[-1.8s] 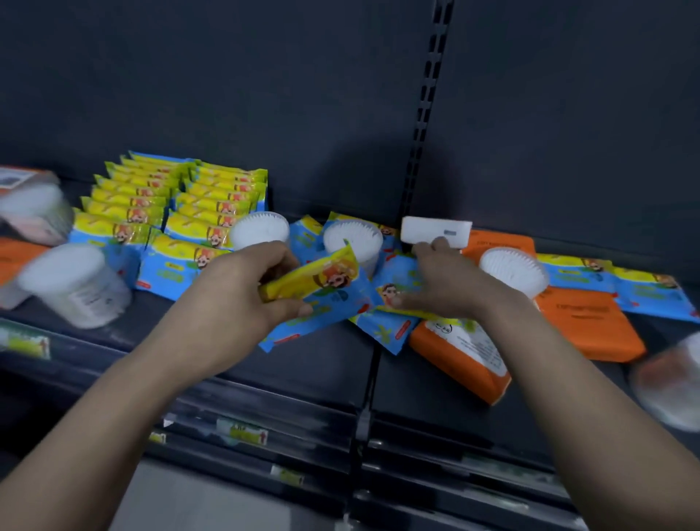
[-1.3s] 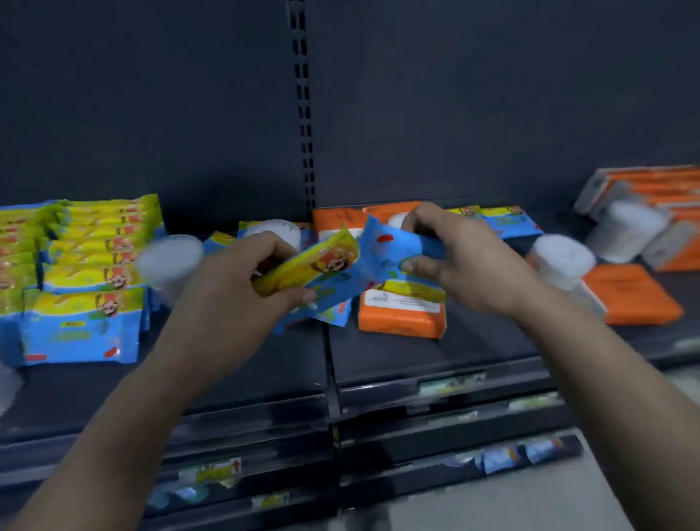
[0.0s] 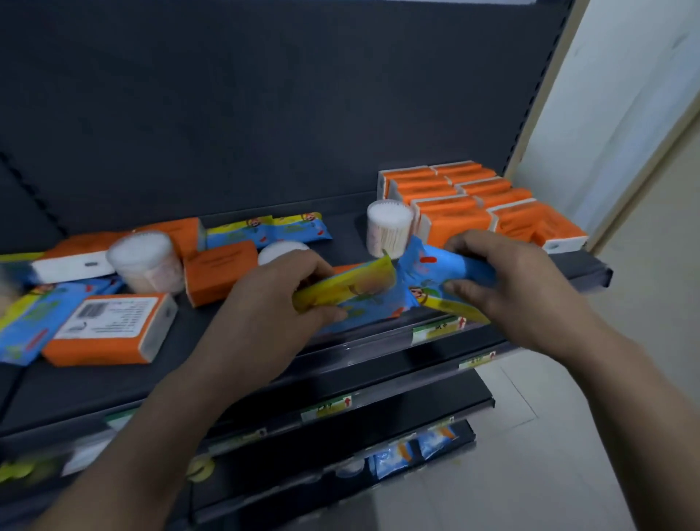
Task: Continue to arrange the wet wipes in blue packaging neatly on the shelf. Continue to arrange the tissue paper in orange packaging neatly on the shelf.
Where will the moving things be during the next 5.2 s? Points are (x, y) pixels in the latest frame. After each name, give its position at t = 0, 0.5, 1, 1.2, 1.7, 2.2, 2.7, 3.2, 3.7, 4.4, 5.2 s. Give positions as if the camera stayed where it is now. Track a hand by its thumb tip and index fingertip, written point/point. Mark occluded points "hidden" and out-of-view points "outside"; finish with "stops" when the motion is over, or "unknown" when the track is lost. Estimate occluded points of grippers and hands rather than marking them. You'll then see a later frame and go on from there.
blue and yellow wet wipes pack: (355, 293) outside outside outside outside outside outside outside outside stops
blue and yellow wet wipes pack: (443, 279) (100, 326) outside outside outside outside outside outside outside stops
left hand: (348, 314)/(336, 295) outside outside outside outside outside outside outside outside outside outside
right hand: (444, 289)/(438, 263) (96, 338)/(72, 302) outside outside outside outside outside outside outside outside outside

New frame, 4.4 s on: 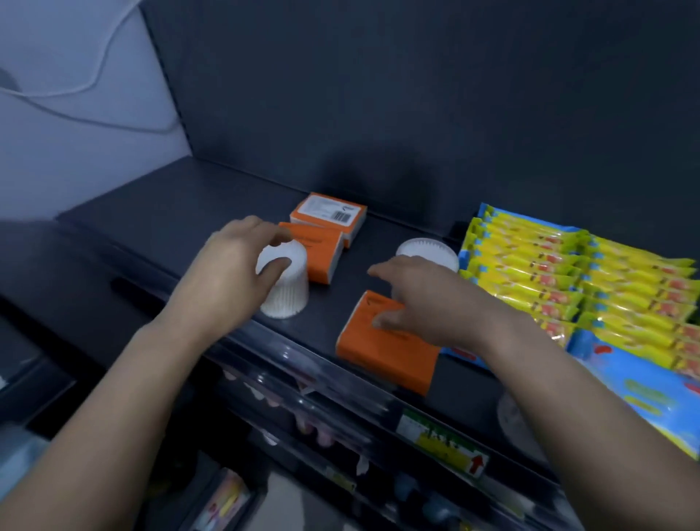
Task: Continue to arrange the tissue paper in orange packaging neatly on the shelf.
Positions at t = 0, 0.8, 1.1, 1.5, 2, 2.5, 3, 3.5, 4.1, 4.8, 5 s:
orange tissue pack: (315, 250) (307, 248) (298, 241) (309, 170) outside hidden hidden hidden hidden hidden hidden
orange tissue pack: (388, 342) (385, 342) (364, 313) (398, 264) outside hidden hidden hidden hidden hidden hidden
left hand: (283, 258)/(291, 238) (305, 253)/(315, 223) (295, 245)/(302, 218) (308, 178)/(296, 137) outside unknown
right hand: (365, 320)/(365, 273) (349, 340)/(377, 299) (341, 295)/(357, 261) (373, 252)/(394, 205) outside unknown

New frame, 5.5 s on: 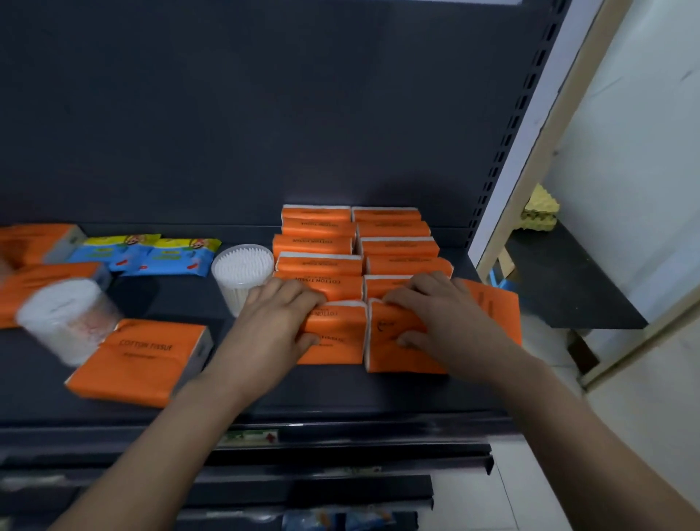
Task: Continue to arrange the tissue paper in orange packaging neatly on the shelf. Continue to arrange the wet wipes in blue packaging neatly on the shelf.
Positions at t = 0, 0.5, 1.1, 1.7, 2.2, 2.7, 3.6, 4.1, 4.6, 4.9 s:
orange tissue pack: (330, 333) (330, 333) (305, 328) (305, 328) (305, 328) (305, 328) (305, 328) hidden hidden hidden
orange tissue pack: (405, 336) (405, 337) (434, 340) (434, 340) hidden hidden hidden hidden hidden hidden
blue and yellow wet wipes pack: (115, 251) (115, 251) (115, 251) (115, 251) (115, 251) (128, 253) (84, 229) outside outside outside
blue and yellow wet wipes pack: (178, 256) (178, 256) (178, 256) (178, 256) (178, 256) (178, 258) (184, 266) (4, 193) outside outside
left hand: (313, 348)/(324, 303) (313, 339)/(317, 299) (124, 362)/(144, 334) outside outside/(7, 270) (109, 256)/(122, 233) (69, 234)/(67, 212) outside outside outside
right hand: (388, 331)/(372, 284) (390, 321)/(376, 285) (244, 339)/(242, 309) (59, 315)/(61, 273) (107, 255)/(104, 225) (156, 258)/(179, 230) (164, 264)/(186, 241) outside outside outside

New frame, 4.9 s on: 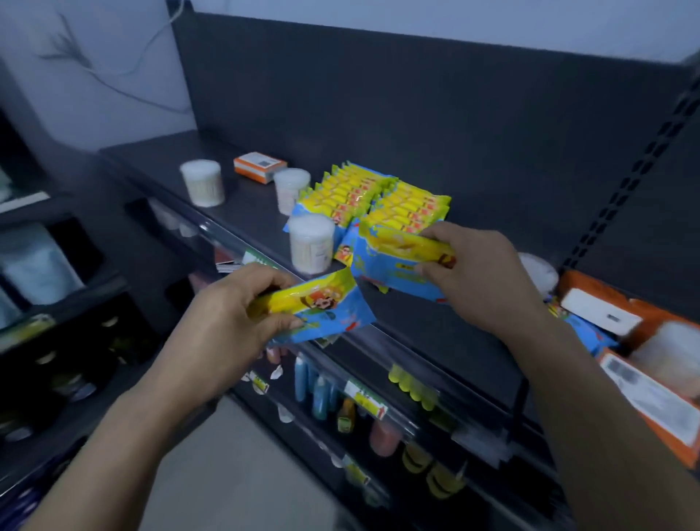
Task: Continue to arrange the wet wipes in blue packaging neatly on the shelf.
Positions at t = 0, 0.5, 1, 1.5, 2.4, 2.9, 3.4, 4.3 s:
blue and yellow wet wipes pack: (315, 308) (290, 193) (282, 191) (295, 215) (320, 226) (325, 225) (327, 227) (321, 226)
blue and yellow wet wipes pack: (399, 261) (357, 184) (360, 198) (361, 232) (364, 251) (365, 247) (364, 248) (370, 242)
left hand: (303, 322)/(304, 301) (277, 203)/(275, 182) (270, 193)/(272, 177) (287, 211)/(296, 199) (302, 222)/(321, 199) (302, 224)/(321, 200) (303, 228)/(320, 202) (449, 265)/(463, 263)
right hand: (417, 264)/(413, 235) (361, 184)/(362, 162) (364, 195)/(370, 182) (366, 231)/(375, 220) (366, 253)/(381, 232) (370, 254)/(385, 227) (375, 260)/(387, 232) (542, 342)/(567, 319)

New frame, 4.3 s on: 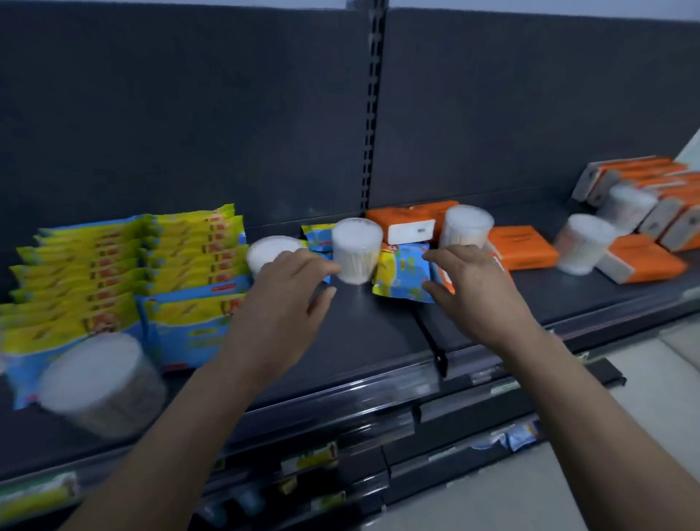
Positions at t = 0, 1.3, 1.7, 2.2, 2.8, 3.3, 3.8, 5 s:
blue and yellow wet wipes pack: (319, 235) (319, 235) (319, 235) (342, 230) (347, 233) (343, 212) (283, 187) (206, 316)
blue and yellow wet wipes pack: (402, 273) (410, 284) (427, 283) (418, 231) (421, 206) (423, 192) (380, 188) (269, 256)
clear round cotton swab tub: (104, 385) (104, 385) (104, 385) hidden hidden hidden hidden (80, 392)
left hand: (330, 286)/(335, 271) (315, 280)/(313, 258) (307, 262)/(299, 263) (330, 238)/(325, 214) (328, 248)/(329, 237) (328, 218)/(324, 201) (263, 201)/(251, 181) (187, 324)/(171, 309)
right hand: (427, 287)/(427, 257) (411, 276)/(373, 247) (420, 270)/(408, 252) (422, 226)/(421, 213) (423, 201)/(427, 190) (428, 188)/(436, 177) (386, 181)/(392, 168) (287, 256)/(285, 238)

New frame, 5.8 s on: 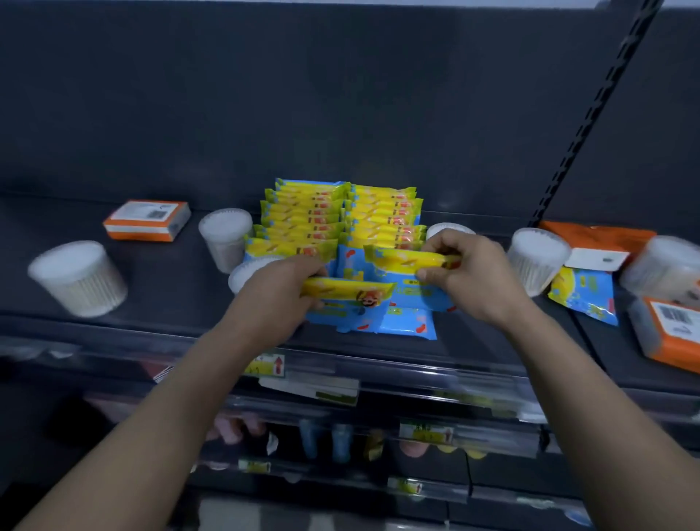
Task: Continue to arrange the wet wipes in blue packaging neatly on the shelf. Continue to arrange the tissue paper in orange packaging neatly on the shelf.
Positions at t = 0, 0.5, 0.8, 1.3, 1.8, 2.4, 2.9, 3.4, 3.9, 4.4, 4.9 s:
blue and yellow wet wipes pack: (345, 303) (292, 303) (292, 294) (295, 290) (295, 286) (264, 304) (264, 304) hidden hidden hidden hidden
blue and yellow wet wipes pack: (410, 277) (373, 312) (370, 315) (369, 293) (364, 287) (372, 321) (372, 321) (372, 321) hidden hidden hidden
clear round cotton swab tub: (252, 279) (193, 273) (193, 273) (193, 273) (193, 273) (193, 273) (193, 273) hidden hidden hidden hidden
orange tissue pack with barcode label: (669, 332) (669, 332) (669, 332) (669, 332) (669, 332) (669, 332) (669, 332) (669, 332) (684, 337) outside outside
left hand: (322, 296)/(326, 283) (268, 296)/(267, 274) (246, 304)/(257, 279) (263, 283)/(276, 249) (263, 287)/(274, 255) (281, 260)/(292, 230) (426, 268)/(432, 255) (581, 273)/(588, 254) (671, 302)/(680, 285) outside outside
right hand: (416, 271)/(422, 260) (382, 302)/(384, 289) (381, 314)/(384, 270) (387, 293)/(386, 246) (381, 292)/(383, 246) (374, 278)/(379, 242) (541, 279)/(551, 252) (662, 295)/(671, 267) (691, 367)/outside outside outside

